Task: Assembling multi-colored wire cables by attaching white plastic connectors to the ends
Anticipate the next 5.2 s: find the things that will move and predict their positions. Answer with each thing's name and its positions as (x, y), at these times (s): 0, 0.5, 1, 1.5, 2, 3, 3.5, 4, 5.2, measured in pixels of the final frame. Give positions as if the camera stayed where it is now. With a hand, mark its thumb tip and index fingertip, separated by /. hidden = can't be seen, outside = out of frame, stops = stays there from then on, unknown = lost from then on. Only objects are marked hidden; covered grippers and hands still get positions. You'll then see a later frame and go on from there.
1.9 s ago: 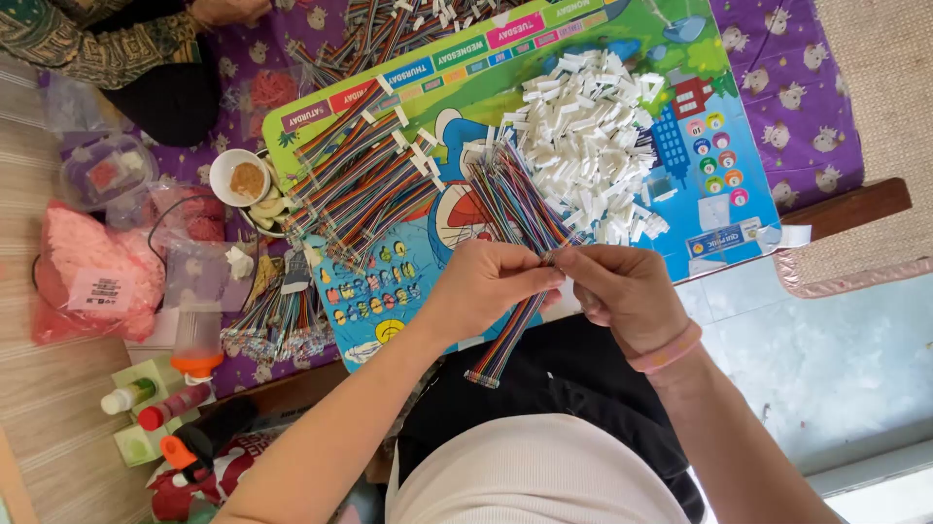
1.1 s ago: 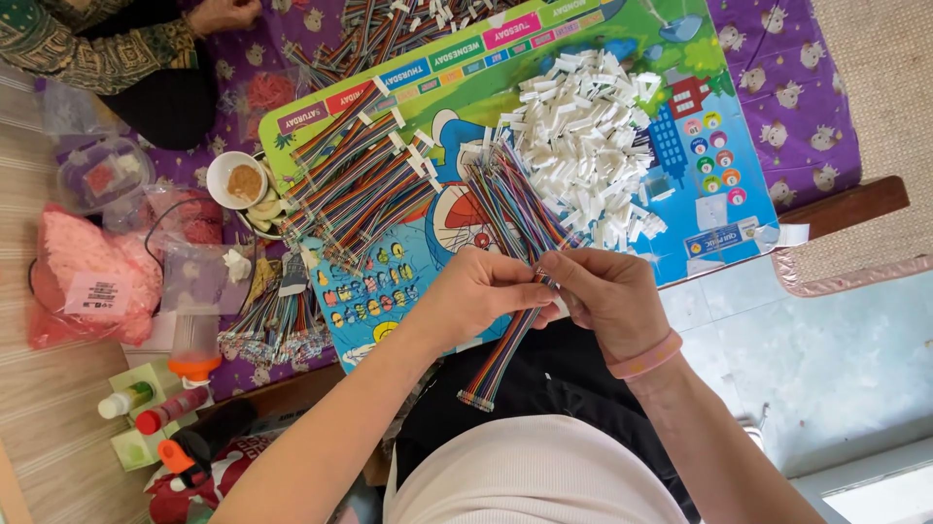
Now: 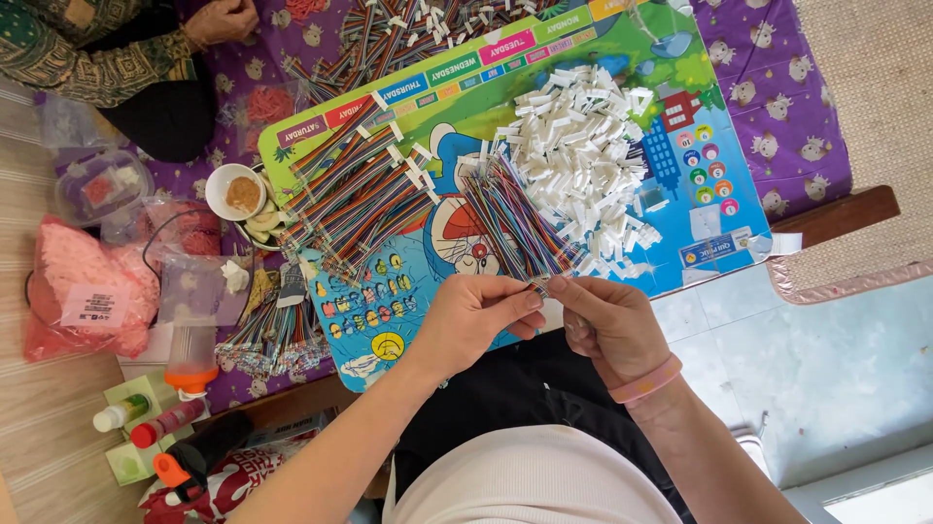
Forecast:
multi-colored ribbon cable: (503, 316) (494, 360) (490, 362) (487, 362) (477, 355) (472, 353) (468, 352) (486, 332) (473, 326)
white plastic connector: hidden hidden hidden (553, 321) (559, 331) (562, 326) (600, 320) (578, 319) (601, 305)
handful of white plastic connectors: hidden (581, 320) (603, 355) (595, 361) (606, 358) (612, 327) (631, 339) (626, 315) (644, 303)
left hand: (540, 301)/(546, 301) (549, 335)/(556, 334) (543, 340)/(552, 339) (547, 340)/(556, 342) (546, 352)/(547, 354) (537, 349)/(536, 357) (534, 352)/(537, 357) (544, 326)/(559, 315) (530, 289)/(536, 288)
right hand: (554, 276)/(551, 299) (567, 312)/(549, 288) (557, 332)/(543, 318) (561, 334)/(548, 314) (572, 339)/(553, 322) (566, 336)/(561, 326) (604, 312)/(577, 299) (585, 330)/(577, 287) (606, 316)/(614, 292)

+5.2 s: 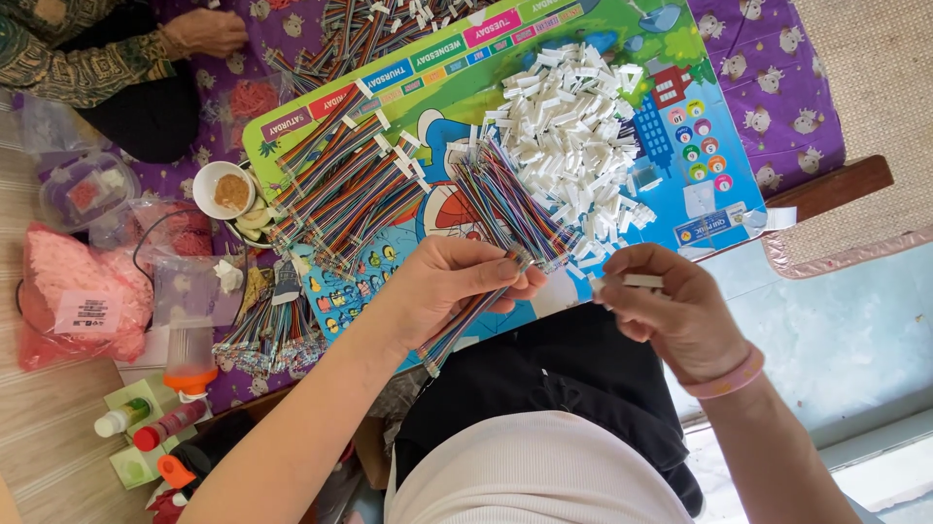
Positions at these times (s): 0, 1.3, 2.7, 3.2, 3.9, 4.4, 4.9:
multi-colored ribbon cable: (469, 313) (489, 336) (542, 316) (536, 331) (517, 301) (370, 222) (370, 222)
white plastic connector: (598, 287) (575, 316) (569, 312) (558, 323) (543, 295) (424, 185) (424, 185)
handful of white plastic connectors: (641, 282) (622, 336) (614, 319) (600, 326) hidden hidden hidden
left hand: (526, 273)/(532, 271) (559, 327)/(563, 334) (557, 325)/(551, 345) (537, 332)/(538, 353) (531, 309)/(523, 332) (494, 262)/(489, 279) (530, 285)/(533, 272)
right hand: (603, 297)/(610, 273) (586, 325)/(572, 307) (570, 320)/(566, 313) (558, 333)/(556, 323) (543, 305)/(544, 299) (518, 272)/(528, 261) (521, 298)/(524, 310)

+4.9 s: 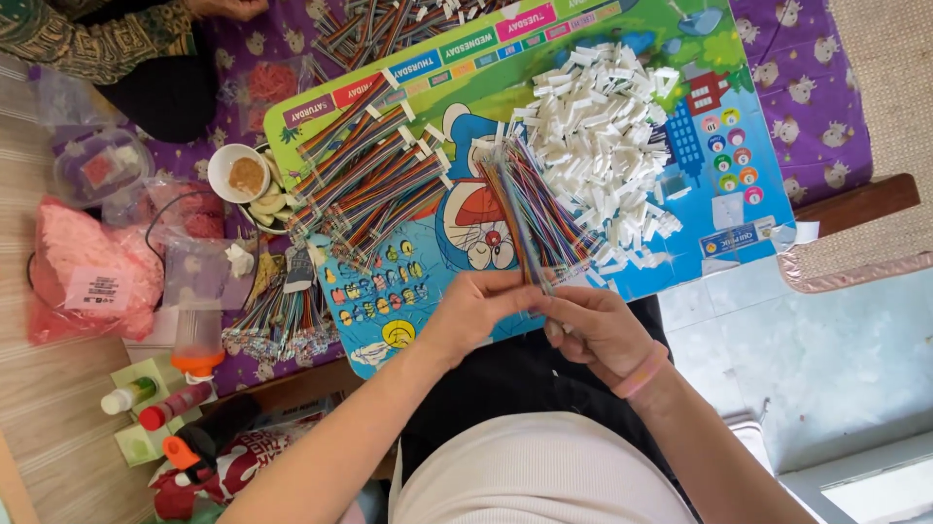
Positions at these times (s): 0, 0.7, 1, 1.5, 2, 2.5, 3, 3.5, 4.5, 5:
multi-colored ribbon cable: (518, 233) (505, 260) (537, 250) (535, 270) (543, 334) (514, 350) (499, 335) (494, 328) (479, 353) (484, 348)
handful of white plastic connectors: hidden hidden hidden hidden hidden hidden hidden (600, 316) (609, 347) (618, 352)
left hand: (550, 289)/(552, 276) (547, 279)/(554, 269) (573, 304)/(581, 283) (551, 264)/(559, 261) (574, 289)/(576, 285) (572, 302)/(573, 299) (565, 285)/(565, 290) (554, 283)/(555, 284) (546, 343)/(551, 342) (547, 342)/(554, 344)
right hand: (538, 301)/(540, 313) (548, 316)/(542, 324) (560, 315)/(552, 320) (557, 326)/(552, 333) (581, 241)/(580, 294) (575, 244)/(571, 280) (573, 246)/(561, 267) (607, 287)/(560, 247) (574, 323)/(556, 304) (574, 334)/(560, 306)

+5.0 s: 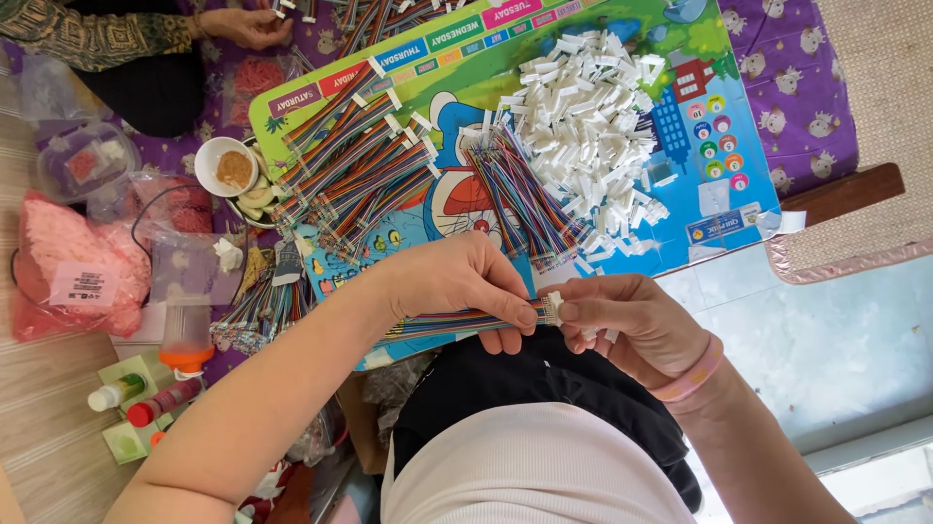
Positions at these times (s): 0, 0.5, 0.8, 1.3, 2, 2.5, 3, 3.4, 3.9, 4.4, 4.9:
multi-colored ribbon cable: (464, 320) (468, 321) (473, 316) (528, 296) (399, 211) (384, 204) (384, 204) (384, 204) (384, 204) hidden hidden
multi-colored ribbon cable: hidden hidden hidden hidden hidden (493, 199) (425, 238) (481, 232) (500, 222) (507, 252) (508, 255)
white plastic connector: (554, 306) (554, 300) (561, 284) (553, 290) (469, 194) (445, 174) (445, 174) (445, 174) (445, 174) hidden hidden
left hand: (533, 323)/(541, 326) (536, 316)/(540, 324) (548, 301)/(551, 321) (528, 302)/(534, 324) (456, 208)/(454, 219) (507, 226)/(486, 222) (430, 234)/(426, 236) (498, 257)/(475, 196) (518, 279)/(539, 288) (544, 282)/(551, 267) (521, 232)/(539, 234)
right hand: (561, 318)/(547, 290) (557, 312)/(551, 290) (560, 296)/(555, 279) (547, 302)/(548, 293) (560, 285)/(556, 280) (531, 269)/(523, 256) (544, 251)/(539, 235) (494, 268)/(484, 286) (523, 292)/(512, 305) (521, 315)/(523, 330) (542, 322)/(543, 338)

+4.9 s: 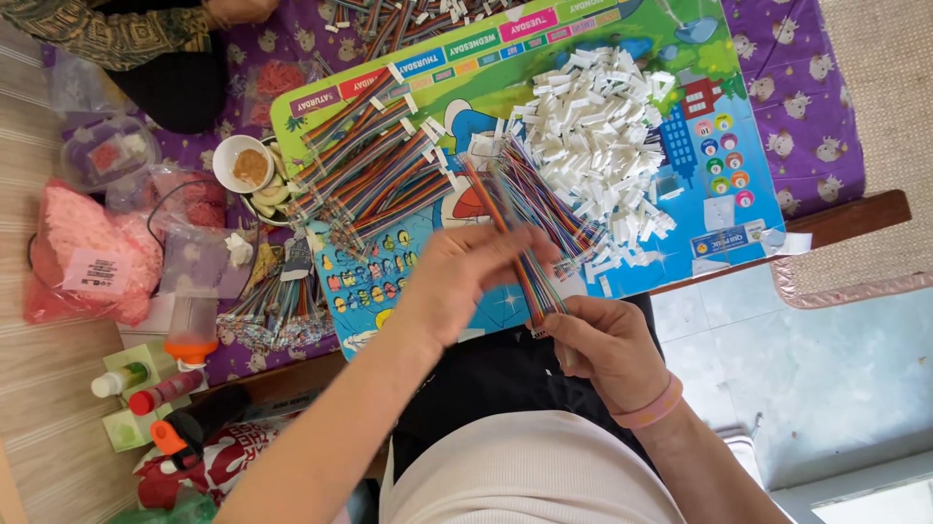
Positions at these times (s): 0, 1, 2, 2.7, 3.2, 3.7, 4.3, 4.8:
multi-colored ribbon cable: (516, 255) (503, 340) (474, 327) (469, 343) (470, 330) stops
white plastic connector: hidden hidden (564, 280) (552, 314) stops
handful of white plastic connectors: hidden hidden (592, 288) (597, 340) (600, 339) (600, 340) (600, 343) (595, 315)
left hand: (530, 232)/(547, 235) (564, 291)/(561, 295) (537, 300)/(545, 301) (548, 339)/(551, 342) (543, 328)/(549, 334) (540, 321)/(544, 330) (539, 326)/(541, 336) (539, 327)/(541, 337)
right hand: (546, 324)/(546, 339) (561, 252)/(549, 269) (567, 296)/(555, 265) (562, 325)/(548, 317) (572, 321)/(556, 307) (571, 322)/(556, 306) (569, 326)/(554, 310) (565, 326)/(554, 309)

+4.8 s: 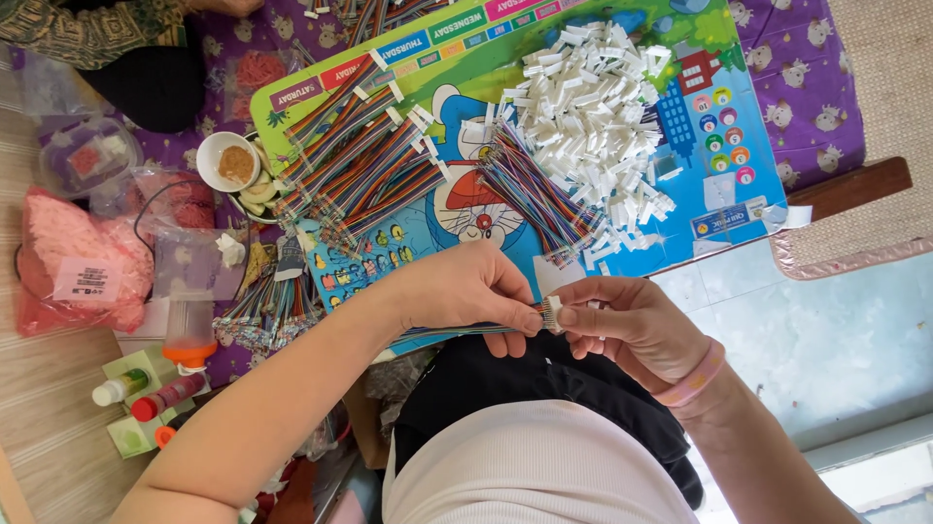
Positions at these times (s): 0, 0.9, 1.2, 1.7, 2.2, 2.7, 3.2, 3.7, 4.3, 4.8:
multi-colored ribbon cable: (464, 329) (469, 342) (509, 330) (533, 294) (457, 291) (378, 206) stops
multi-colored ribbon cable: hidden hidden hidden hidden hidden (542, 186) (547, 192) (531, 210) (525, 236) (522, 240)
white plastic connector: (554, 313) (549, 314) (552, 308) (565, 291) (527, 271) (434, 171) stops
left hand: (537, 325)/(540, 334) (532, 326)/(537, 348) (534, 318)/(536, 339) (542, 300)/(530, 321) (516, 282)/(512, 296) (505, 229)/(502, 204) (564, 226)/(567, 230) (557, 216)/(566, 212) (506, 170)/(527, 166) (514, 183)/(529, 185)
right hand: (565, 320)/(553, 302) (549, 324)/(549, 313) (548, 322)/(551, 309) (558, 302)/(558, 287) (540, 296)/(541, 284) (563, 227)/(582, 210) (540, 256)/(574, 238) (553, 281)/(551, 291) (558, 301)/(551, 320) (556, 316)/(549, 333)

